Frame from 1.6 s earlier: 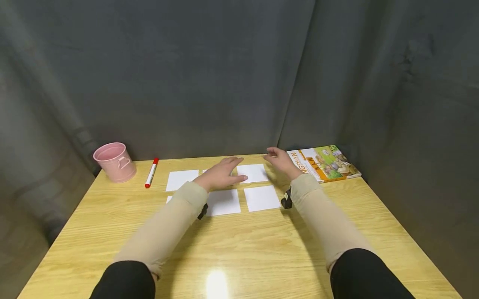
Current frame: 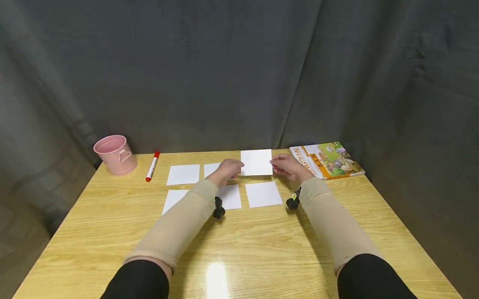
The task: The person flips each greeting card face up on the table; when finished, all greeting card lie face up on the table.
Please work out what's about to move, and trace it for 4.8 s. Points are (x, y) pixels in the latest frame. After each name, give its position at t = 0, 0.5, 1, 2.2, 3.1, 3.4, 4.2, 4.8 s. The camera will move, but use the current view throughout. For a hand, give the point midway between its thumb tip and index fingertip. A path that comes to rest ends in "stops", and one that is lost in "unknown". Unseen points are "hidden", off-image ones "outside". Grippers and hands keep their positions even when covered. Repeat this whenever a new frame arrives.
sunflower greeting card: (257, 163) (256, 163) (252, 171) (246, 155) (254, 169) stops
left hand: (245, 164) (243, 160) (243, 166) (233, 160) (252, 177) (252, 178) (218, 184) (219, 190)
right hand: (274, 163) (273, 161) (264, 164) (265, 161) (272, 168) (273, 170) (232, 165) (235, 168)

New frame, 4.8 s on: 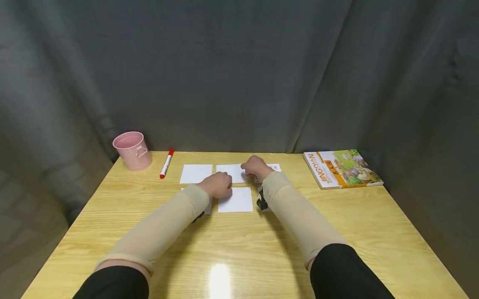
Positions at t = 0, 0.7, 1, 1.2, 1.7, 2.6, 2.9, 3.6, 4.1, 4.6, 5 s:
sunflower greeting card: (231, 173) (234, 170) (235, 166) (235, 166) (234, 167) (236, 165) (236, 166) (233, 187) (231, 160) (235, 172) (233, 173)
left hand: (230, 191) (225, 177) (219, 170) (221, 168) (219, 169) (221, 161) (222, 163) (232, 168) (216, 160) (228, 176) (228, 182)
right hand: (247, 170) (247, 166) (252, 163) (252, 164) (251, 166) (254, 162) (253, 164) (242, 172) (249, 163) stops

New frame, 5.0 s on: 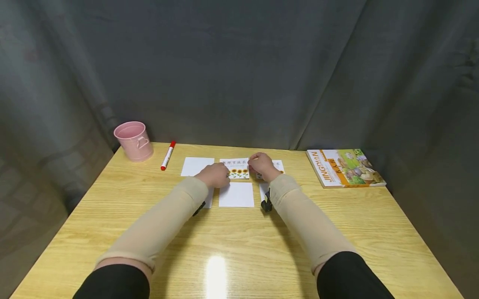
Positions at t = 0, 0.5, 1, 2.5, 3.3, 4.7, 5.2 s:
sunflower greeting card: (197, 166) (197, 166) (197, 166) (209, 157) (222, 160) (212, 155) (207, 164)
left hand: (230, 178) (219, 164) (200, 173) (193, 161) (207, 159) (197, 155) (199, 159)
right hand: (251, 161) (246, 158) (214, 162) (226, 157) (240, 157) (229, 164) (221, 166)

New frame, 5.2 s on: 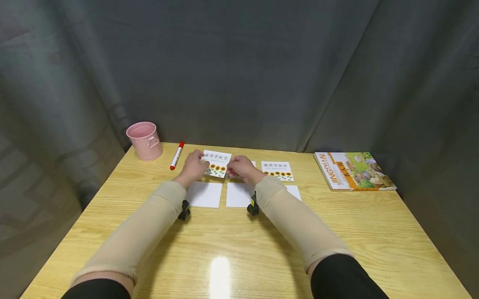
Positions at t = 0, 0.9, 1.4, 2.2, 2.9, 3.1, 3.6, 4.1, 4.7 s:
plum blossom greeting card: (204, 194) (204, 194) (204, 194) (203, 193) (202, 182) (203, 179) (206, 172) (206, 174) (205, 190)
left hand: (207, 159) (210, 168) (208, 186) (211, 202) (187, 177) (189, 178) (189, 169) (190, 170) (200, 184)
right hand: (228, 166) (226, 166) (226, 188) (220, 192) (219, 188) (221, 186) (224, 179) (226, 177) (223, 184)

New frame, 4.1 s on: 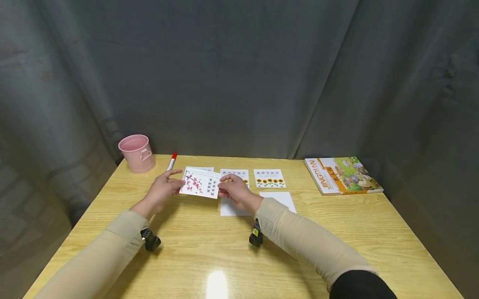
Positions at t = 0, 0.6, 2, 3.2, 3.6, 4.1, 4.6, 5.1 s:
plum blossom greeting card: (200, 183) (200, 199) (200, 197) (192, 200) stops
left hand: (184, 179) (194, 193) (186, 188) (195, 208) (215, 201) (249, 216) stops
right hand: (219, 185) (216, 191) (218, 193) (226, 189) (254, 187) (260, 194) (259, 195) (254, 197)

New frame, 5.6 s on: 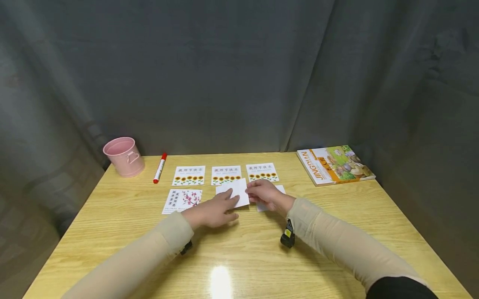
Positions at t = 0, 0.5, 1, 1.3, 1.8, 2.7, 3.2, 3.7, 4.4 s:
pink carnation greeting card: (232, 194) (230, 187) (229, 186) (229, 188) (227, 187) (222, 207) (221, 182) (225, 200) (225, 201)
left hand: (239, 205) (214, 183) (210, 184) (210, 185) (211, 181) (223, 188) (205, 180) (218, 198) (227, 211)
right hand: (248, 189) (249, 185) (247, 186) (247, 186) (247, 181) (235, 189) (239, 192) (244, 198) (247, 199)

